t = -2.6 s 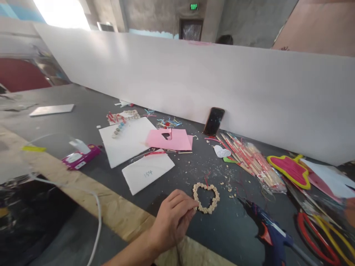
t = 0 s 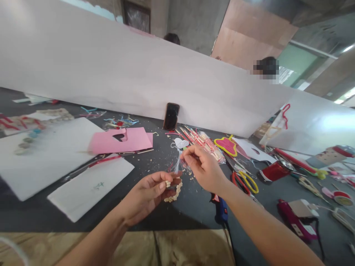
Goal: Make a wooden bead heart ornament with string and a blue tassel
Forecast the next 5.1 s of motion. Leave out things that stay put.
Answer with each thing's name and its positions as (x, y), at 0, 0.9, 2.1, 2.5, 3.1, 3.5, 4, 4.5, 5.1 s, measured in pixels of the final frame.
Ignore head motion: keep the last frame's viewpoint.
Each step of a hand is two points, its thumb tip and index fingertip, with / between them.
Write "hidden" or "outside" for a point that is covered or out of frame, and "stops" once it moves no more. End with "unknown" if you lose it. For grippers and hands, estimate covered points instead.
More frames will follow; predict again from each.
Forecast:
blue tassel: (178, 163) (179, 195) (189, 221) (184, 219) (178, 217) (185, 206) (186, 209) (183, 211) (157, 184)
small wooden bead flower: (168, 184) (174, 186) (184, 236) (170, 210) (172, 211) (161, 204) (153, 200) stops
left hand: (169, 182)/(171, 182) (176, 185)/(178, 185) (182, 239)/(191, 237) (171, 209)/(172, 204) (176, 211)/(173, 207) (159, 205)/(163, 202) (150, 199)/(157, 195) (179, 210)/(181, 218) (136, 156)/(138, 156)
right hand: (188, 156)/(185, 160) (209, 177)/(212, 194) (196, 197)/(192, 205) (193, 205)/(189, 209) (181, 211)/(179, 210) (189, 205)/(186, 205) (190, 207)/(186, 205) (185, 212)/(183, 203) (247, 196)/(243, 190)

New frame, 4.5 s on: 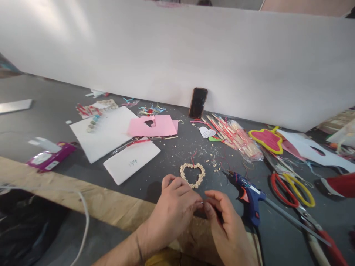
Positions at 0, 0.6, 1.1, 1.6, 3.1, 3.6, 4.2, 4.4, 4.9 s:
blue tassel: (203, 202) (176, 168) (157, 144) stops
blue hot glue gun: (250, 194) (250, 194) (250, 194) (252, 197) (264, 196) (285, 175) (288, 171) (312, 177) (280, 166)
left hand: (199, 201)/(201, 209) (161, 142)/(163, 142) (170, 153)/(173, 143) (177, 161)/(181, 151) (182, 171)/(186, 163) (173, 161)/(176, 151) (183, 171)/(188, 163) (181, 172)/(187, 164) (165, 164)/(171, 159)
right hand: (206, 205)/(204, 194) (295, 209)/(289, 200) (271, 202)/(263, 193) (247, 215)/(256, 215) (263, 225)/(259, 205) (285, 192)/(285, 179) (288, 177)/(284, 175) (308, 179)/(304, 181) (282, 166)/(278, 168)

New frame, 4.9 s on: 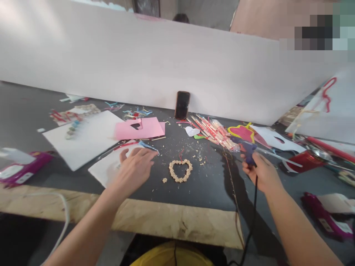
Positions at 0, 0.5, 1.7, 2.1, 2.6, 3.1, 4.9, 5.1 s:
small wooden bead flower: (165, 180) hidden (169, 168) (171, 169) (168, 165) (178, 156) (163, 143) (163, 143)
blue hot glue gun: (248, 151) (227, 150) stops
red and yellow scissors: (264, 164) (264, 164) hidden hidden hidden (248, 173) (208, 159) (208, 178)
left hand: (154, 161)/(160, 157) (165, 176)/(167, 179) (169, 164)/(171, 164) (170, 166)/(170, 162) (168, 164)/(169, 163) (178, 155)/(179, 151) (162, 137)/(160, 132) (159, 135)/(159, 133)
right hand: (250, 151)/(248, 154) (238, 158)/(239, 161) unknown

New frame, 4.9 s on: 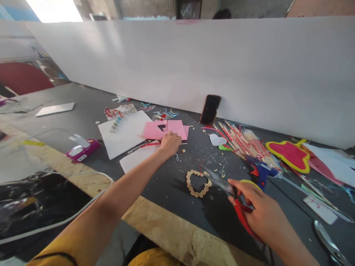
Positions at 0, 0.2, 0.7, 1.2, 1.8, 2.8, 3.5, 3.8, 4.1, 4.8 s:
red and yellow scissors: (236, 196) (231, 219) (229, 222) (226, 204) (263, 190) (246, 191) (225, 194) (223, 194) stops
short wooden stick: (183, 144) (184, 144) (188, 144) (187, 145) (196, 152) (203, 168) (205, 172) (207, 174) stops
left hand: (183, 143)/(182, 137) (181, 141)/(181, 138) (183, 148)/(187, 147) (184, 148)/(186, 149) (193, 155)/(196, 155) (204, 166)/(204, 171) (205, 171)/(205, 176) (210, 174)/(207, 180) (209, 174)/(208, 183) (208, 173)/(206, 184)
right hand: (236, 196)/(229, 182) (236, 220)/(220, 205) (236, 230)/(220, 213) (227, 210)/(220, 195) (249, 186)/(259, 171) (233, 193)/(243, 176) (214, 206)/(221, 183) (212, 206)/(219, 183) (211, 204)/(218, 181) (214, 197)/(217, 183)

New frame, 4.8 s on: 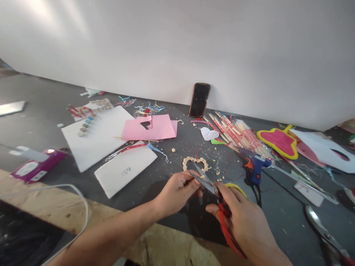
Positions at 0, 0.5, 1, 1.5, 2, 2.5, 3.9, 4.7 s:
red and yellow scissors: (220, 197) (219, 198) (217, 202) (218, 199) (217, 202) (216, 202) (215, 201) (217, 233)
short wooden stick: (201, 178) (203, 186) (204, 188) (204, 185) (203, 190) (204, 189) (205, 191) (201, 223)
left hand: (202, 178)/(200, 189) (202, 184)/(201, 198) (204, 189)/(200, 204) (204, 187)/(205, 197) (202, 196)/(198, 209) (204, 194)/(200, 209) (208, 197)/(204, 208) (199, 227)/(201, 245)
right hand: (211, 203)/(213, 184) (209, 212)/(214, 184) (205, 214)/(211, 186) (209, 211)/(211, 184) (208, 218)/(211, 183) (210, 213)/(210, 186) (211, 216)/(210, 186) (214, 259)/(211, 208)

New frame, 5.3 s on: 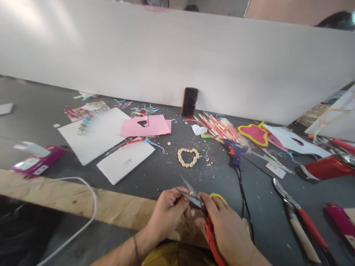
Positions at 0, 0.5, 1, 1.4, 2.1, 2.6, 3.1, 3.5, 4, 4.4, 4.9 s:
red and yellow scissors: (205, 208) (206, 206) (206, 204) (206, 204) (206, 205) (208, 202) (209, 204) (210, 199) (221, 195) (208, 199) (214, 196)
short wooden stick: (191, 195) (193, 196) (193, 191) (194, 193) (194, 193) (197, 190) (198, 192) (198, 186) (193, 182) (195, 186) (188, 180)
left hand: (193, 194)/(194, 203) (194, 200)/(192, 209) (195, 191)/(195, 200) (193, 193)/(196, 205) (194, 196)/(195, 206) (196, 192)/(201, 200) (198, 195)/(198, 205) (198, 187)/(200, 199) (195, 182)/(195, 189) (196, 187)/(197, 195) (189, 181)/(191, 190)
right hand: (202, 214)/(198, 194) (202, 214)/(199, 192) (204, 211)/(200, 194) (200, 215)/(201, 190) (206, 210)/(201, 196) (205, 211)/(203, 190) (207, 209)/(203, 192) (209, 204)/(206, 191) (214, 201)/(213, 182) (203, 210)/(203, 188) (209, 201)/(209, 181)

